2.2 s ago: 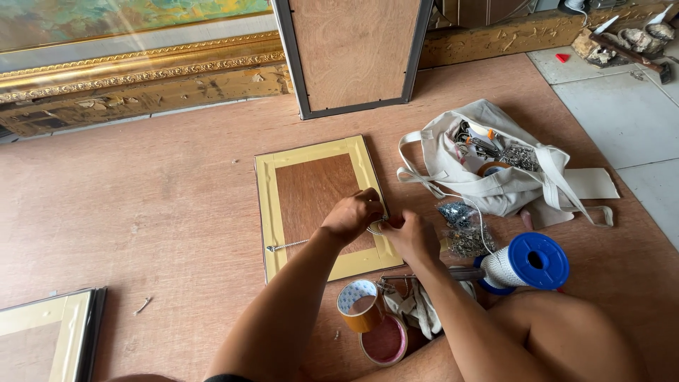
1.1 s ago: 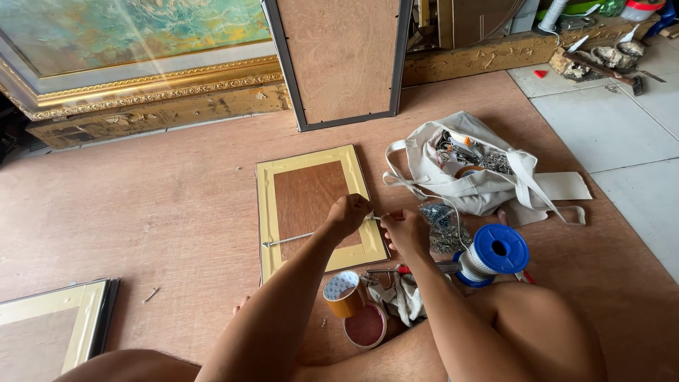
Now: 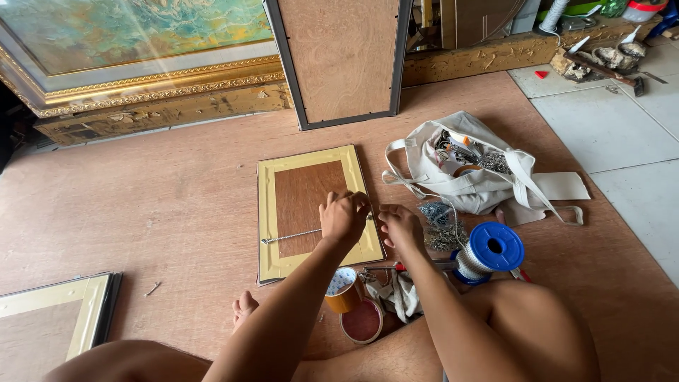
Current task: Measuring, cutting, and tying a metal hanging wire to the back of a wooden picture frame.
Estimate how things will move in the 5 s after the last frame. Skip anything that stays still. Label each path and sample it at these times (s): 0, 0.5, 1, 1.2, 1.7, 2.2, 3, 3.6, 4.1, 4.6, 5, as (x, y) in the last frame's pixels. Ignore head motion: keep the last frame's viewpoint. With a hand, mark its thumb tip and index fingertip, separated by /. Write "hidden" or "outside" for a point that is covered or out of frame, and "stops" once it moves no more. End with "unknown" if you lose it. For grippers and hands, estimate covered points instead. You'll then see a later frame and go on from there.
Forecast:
white hanging cord: (313, 231) (325, 234) (329, 258) (332, 268) (328, 260) (330, 266) (277, 245) (283, 245) (281, 248) (284, 248) (287, 247)
left hand: (367, 208)/(368, 207) (332, 254)/(329, 224) (335, 284)/(331, 256) (334, 280)/(334, 270) (331, 260)/(333, 259) (330, 281)/(332, 270) (338, 235)/(338, 232) (342, 238)/(342, 232) (343, 226)/(337, 221) (347, 232)/(343, 222) (350, 235)/(351, 227)
right hand: (379, 215)/(381, 211) (362, 221)/(362, 217) (367, 229)/(365, 226) (366, 231)/(364, 227) (362, 227)/(357, 227) (366, 221)/(361, 220) (345, 233)/(341, 229) (349, 233)/(342, 228) (354, 237)/(334, 208) (355, 233)/(354, 206) (381, 221)/(377, 212)

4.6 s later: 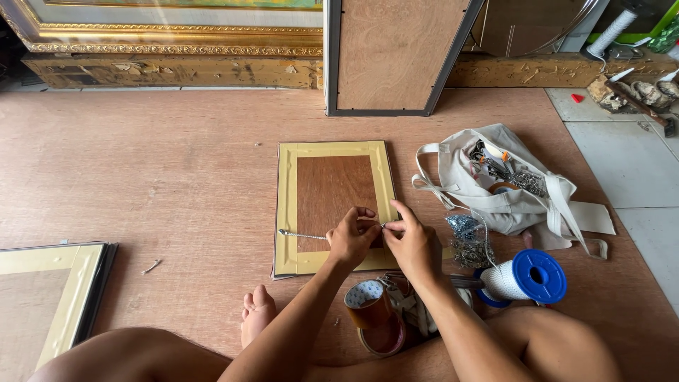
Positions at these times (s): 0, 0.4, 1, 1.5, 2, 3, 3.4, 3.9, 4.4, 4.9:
white hanging cord: (319, 238) (320, 237) (322, 236) (323, 235) (322, 236) (359, 251) (359, 251) (359, 251) (359, 251) (320, 237)
red utility knife: (556, 310) (556, 310) (556, 310) (556, 310) (556, 310) (556, 310) (556, 310) (559, 306) outside (424, 226)
left hand: (378, 229)/(373, 217) (379, 231)/(381, 223) (376, 237)/(383, 236) (375, 245)/(378, 252) (371, 246)/(378, 242) (389, 311)/(377, 302) (475, 284)/(480, 274) (580, 276)/(589, 266) (400, 193)/(402, 189) (376, 218)/(372, 219)
right hand: (387, 231)/(390, 202) (413, 222)/(409, 212) (409, 213)/(399, 208) (403, 208)/(397, 201) (396, 207)/(386, 211) (438, 278)/(425, 268) (587, 268)/(588, 257) (561, 324)/(559, 317) outside/(672, 235) (408, 219)/(412, 213)

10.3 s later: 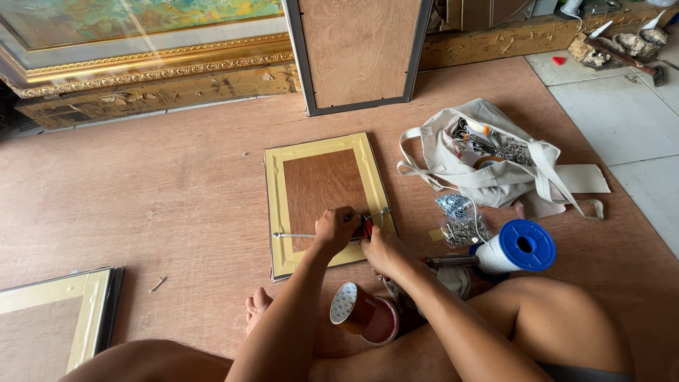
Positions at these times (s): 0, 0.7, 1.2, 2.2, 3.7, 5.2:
white hanging cord: (309, 236) (309, 236) (308, 237) (309, 236) (308, 237) (349, 241)
red utility knife: (368, 228) (368, 227) (369, 230) (370, 230) (373, 231) (394, 226)
left hand: (357, 219)/(357, 223) (357, 219)/(357, 224) (358, 221)/(356, 226) (358, 220)/(356, 225) (358, 218)/(357, 217) (352, 208)/(353, 208)
right hand: (363, 240)/(371, 245) (364, 242)/(372, 244) (369, 241)/(376, 245) (368, 245)/(375, 246) (373, 242)/(379, 243) (382, 227)/(383, 232)

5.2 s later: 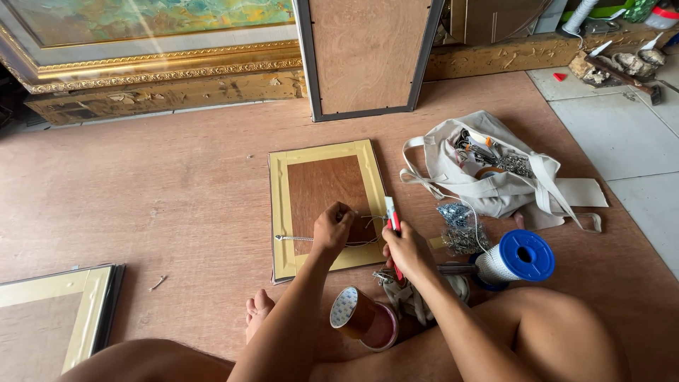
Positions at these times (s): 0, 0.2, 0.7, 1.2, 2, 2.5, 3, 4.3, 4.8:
white hanging cord: (351, 244) (271, 324) stops
red utility knife: (395, 231) (398, 227) (413, 225) (413, 254) stops
roll of brown packing tape: (352, 312) (352, 312) (352, 312) (360, 303) (350, 262) (345, 255) (345, 264) (359, 265) (354, 265)
short white cord offcut: (341, 215) (334, 221) (315, 235) stops
left hand: (353, 213)/(354, 213) (345, 208)/(352, 214) (367, 262)/(333, 262) (349, 321)/(358, 302) (346, 296)/(355, 277) (337, 285)/(344, 263) (334, 281)/(344, 273) (346, 299)/(354, 285) (353, 281)/(358, 278)
right hand: (382, 232)/(383, 237) (387, 221)/(387, 228) (410, 234)/(423, 217) (363, 305)/(358, 276) (350, 287)/(342, 251) (348, 280)/(351, 272) (348, 294)/(351, 245) (369, 261)/(362, 237) (352, 292)/(361, 246)

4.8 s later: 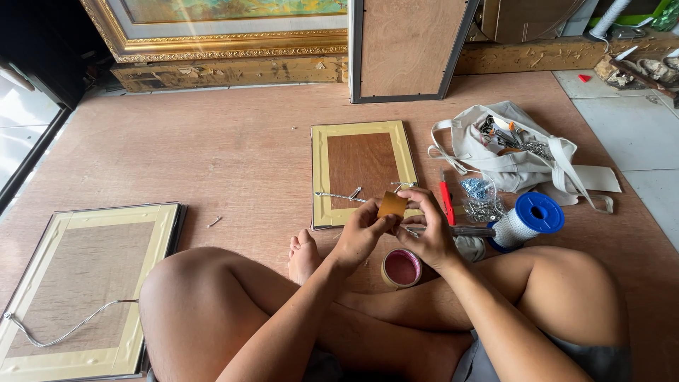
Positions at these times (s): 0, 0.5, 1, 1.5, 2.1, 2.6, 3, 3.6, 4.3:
roll of brown packing tape: (393, 209) (388, 205) (383, 203) (378, 209) (375, 210) (375, 211) (377, 211) (372, 215) (370, 214)
left hand: (393, 216)/(398, 214) (395, 232)/(392, 223) (383, 228)/(378, 225) (382, 232)/(379, 226) (379, 234)/(374, 229) (377, 233)/(373, 228) (377, 236)/(373, 230) (382, 234)/(378, 231) (380, 232)/(377, 233)
right hand: (390, 230)/(400, 194) (397, 230)/(397, 186) (392, 220)/(393, 197) (392, 225)/(405, 229) (392, 226)/(404, 231) (390, 227)/(405, 233) (401, 214)/(400, 197) (399, 223)/(406, 219) (391, 220)/(394, 198)

